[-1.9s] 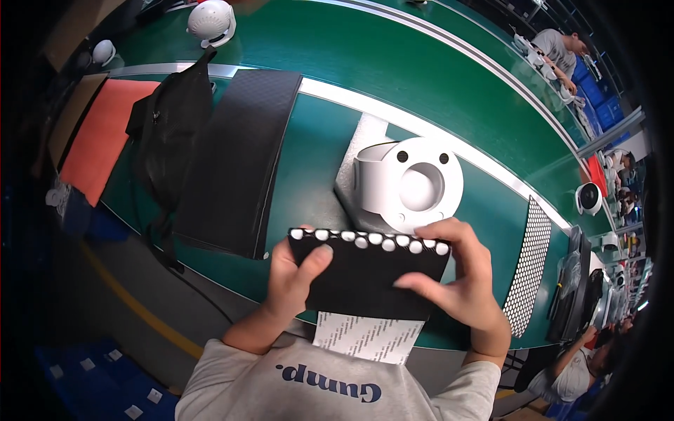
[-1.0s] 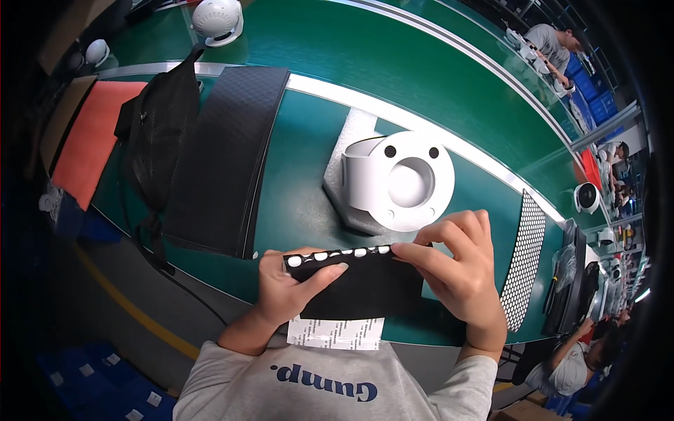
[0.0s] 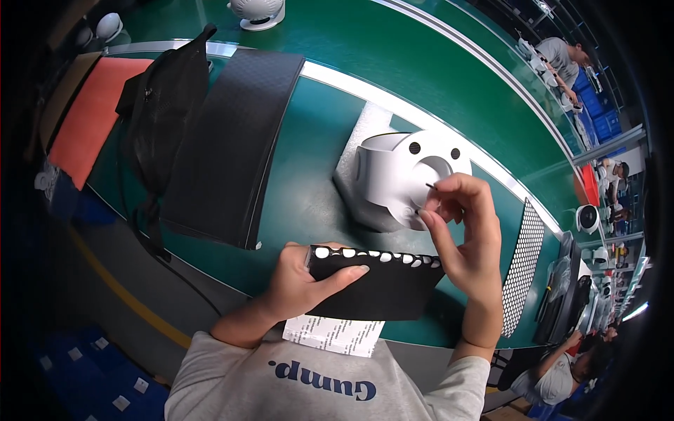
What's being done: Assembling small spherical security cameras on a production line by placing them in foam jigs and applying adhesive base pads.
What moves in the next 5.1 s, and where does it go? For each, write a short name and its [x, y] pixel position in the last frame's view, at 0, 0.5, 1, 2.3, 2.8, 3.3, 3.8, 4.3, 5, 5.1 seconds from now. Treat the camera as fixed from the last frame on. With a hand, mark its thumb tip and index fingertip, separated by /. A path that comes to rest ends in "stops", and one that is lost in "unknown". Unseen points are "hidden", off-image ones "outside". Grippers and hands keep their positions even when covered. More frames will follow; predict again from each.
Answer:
white spherical security camera: [409, 177] [409, 177] [409, 177] [482, 206] [494, 89] [577, 172] stops
black adhesive pad sheet: [369, 287] [367, 287] [370, 285] [360, 282] [351, 281] [358, 273] [351, 271] stops
small round black pad: [419, 212] [404, 217] [403, 218] hidden hidden hidden hidden hidden hidden hidden
small round black pad: [431, 186] [415, 191] [457, 217] hidden hidden hidden hidden hidden hidden hidden
left hand: [362, 270]/[357, 263] [362, 271]/[360, 261] [360, 271]/[360, 259] [339, 267]/[327, 243] [335, 264]/[322, 238] [338, 264]/[330, 243] [334, 264]/[332, 241] [331, 251]/[321, 229] [331, 248]/[319, 224] [331, 249]/[319, 223]
right hand: [429, 214]/[440, 186] [417, 221]/[425, 191] [459, 222]/[465, 216] [421, 204]/[431, 205] [444, 117]/[439, 103] [466, 124]/[470, 120] [474, 137]/[486, 131] [478, 127]/[488, 129] [469, 124]/[481, 122] [470, 123]/[482, 122]

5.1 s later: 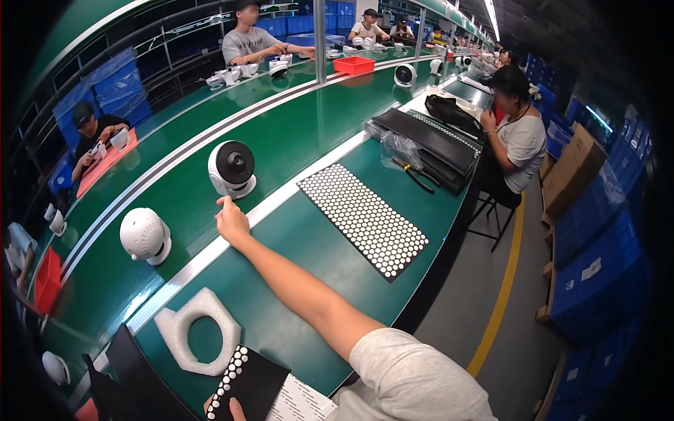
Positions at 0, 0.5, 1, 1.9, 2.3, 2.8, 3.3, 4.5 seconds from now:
black adhesive pad sheet: [258, 389] [256, 388] [257, 388] [238, 391] [221, 396] [198, 396] [175, 371] hidden
left hand: [234, 396]/[216, 393] [234, 397]/[217, 394] [235, 397]/[216, 394] [216, 395]/[194, 392] [191, 402]/[177, 400] [174, 405]/[164, 403] [166, 396]/[153, 403] unknown
right hand: [220, 215]/[222, 203] [216, 213]/[218, 211] [214, 214]/[216, 210] [206, 220]/[207, 216] [201, 221]/[202, 218] [199, 226]/[199, 221] [198, 233]/[198, 229] [197, 232]/[197, 229]

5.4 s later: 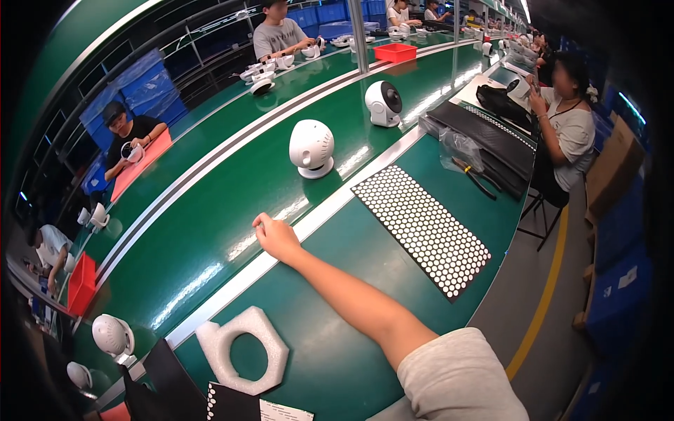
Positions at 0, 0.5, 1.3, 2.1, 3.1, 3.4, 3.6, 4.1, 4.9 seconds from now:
white spherical security camera: [113, 337] [113, 337] [113, 337] [113, 337] [113, 337] [113, 337] [137, 301] [162, 287] [279, 316]
black adhesive pad sheet: [237, 405] [235, 403] [242, 411] [240, 414] [243, 411] [247, 414] [247, 417] [243, 416] [283, 401]
left hand: outside outside outside outside outside outside outside outside [234, 394]/[242, 385]
right hand: [259, 230]/[259, 226] [257, 229]/[257, 225] [257, 229]/[253, 224] [256, 233]/[252, 228] [256, 231]/[255, 227] [209, 286]/[209, 281] [189, 307]/[185, 297] [189, 303]/[194, 289] [262, 222]/[251, 281]

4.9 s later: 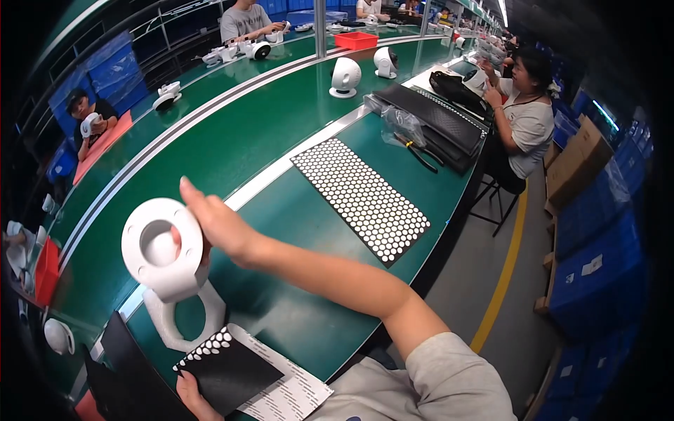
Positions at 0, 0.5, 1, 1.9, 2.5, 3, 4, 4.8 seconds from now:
white spherical security camera: [165, 249] [124, 259] [142, 327] [157, 317] stops
black adhesive pad sheet: [234, 376] [249, 365] [207, 374] [205, 388] [210, 386] [211, 385] [213, 380] [196, 403]
left hand: [183, 368]/[192, 360] [206, 371]/[208, 361] [183, 377]/[172, 360] [211, 375]/[203, 384] [200, 389]/[196, 386] [198, 389]/[200, 384] [199, 378]/[192, 381] [195, 392]/[191, 396]
right hand: [190, 175]/[181, 238] [198, 185]/[184, 218] [181, 296]/[184, 289] [195, 373]/[176, 370] [164, 330]/[145, 310] [171, 336]/[147, 317] [156, 312]/[157, 289] [187, 390]/[163, 384]

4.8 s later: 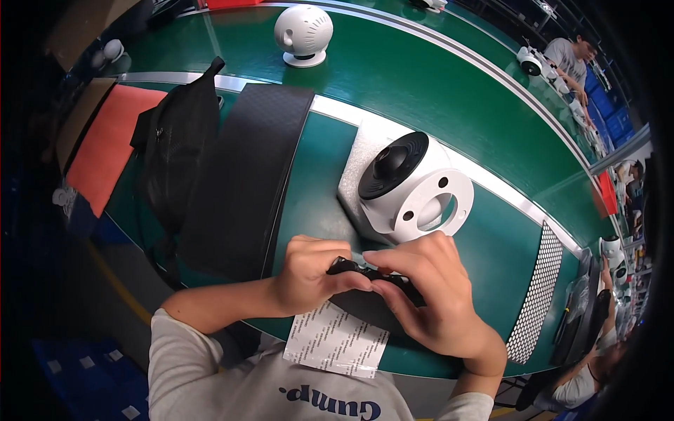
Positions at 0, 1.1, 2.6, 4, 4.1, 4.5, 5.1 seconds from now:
white spherical security camera: [414, 189] [414, 189] [414, 176] [410, 181] [408, 182] [422, 178] [405, 60]
black adhesive pad sheet: [363, 302] [390, 325] [387, 299] [379, 301] [377, 299] [379, 302] [373, 322]
small round black pad: hidden [437, 241] [416, 224] [415, 233] [413, 233] [416, 234] hidden
small round black pad: hidden [449, 224] [451, 198] [452, 212] [452, 212] [452, 212] hidden
left hand: [374, 291]/[341, 274] [367, 313]/[359, 297] [372, 280]/[362, 278] [373, 268]/[401, 244] [372, 268]/[398, 245] [373, 285]/[365, 283] [348, 303]/[365, 299]
right hand: [381, 286]/[379, 261] [445, 248]/[459, 224] [457, 202]/[457, 196] [419, 239]/[422, 212] [419, 238]/[422, 211] [417, 189]/[441, 187] [396, 111]/[396, 108]

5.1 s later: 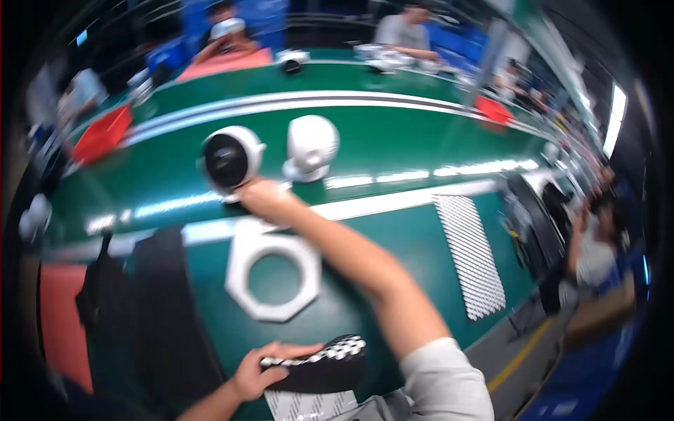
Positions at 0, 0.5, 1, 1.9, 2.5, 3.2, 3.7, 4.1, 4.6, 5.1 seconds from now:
white spherical security camera: [232, 161] [251, 155] [309, 150] stops
white spherical security camera: [312, 147] [312, 147] [330, 144] [341, 163] [282, 273] [238, 279] [238, 279] [238, 279] [237, 285] [227, 289]
black adhesive pad sheet: [316, 374] [297, 356] [283, 336] [289, 339] [300, 351] [255, 362] [231, 381] [250, 362] [264, 348] [255, 353]
small round black pad: hidden hidden hidden hidden hidden hidden hidden hidden [239, 261] [211, 289]
small round black pad: hidden hidden hidden hidden hidden hidden hidden [201, 306] [232, 225] [202, 264]
left hand: [289, 371]/[298, 363] [259, 345]/[260, 335] [245, 317]/[248, 312] [269, 337]/[256, 320] [278, 351]/[267, 339] [249, 358]/[244, 339] [214, 350]/[205, 342] [222, 358]/[213, 345] [252, 355]/[247, 341] [252, 358]/[246, 346]
right hand: [252, 200]/[252, 197] [253, 206]/[255, 190] [321, 191]/[331, 170] [365, 153]/[365, 163] [309, 252]/[315, 247] [274, 344]/[262, 324] [228, 362]/[227, 353] [241, 334]/[218, 313] [255, 259]/[237, 224] [225, 283]/[205, 259]

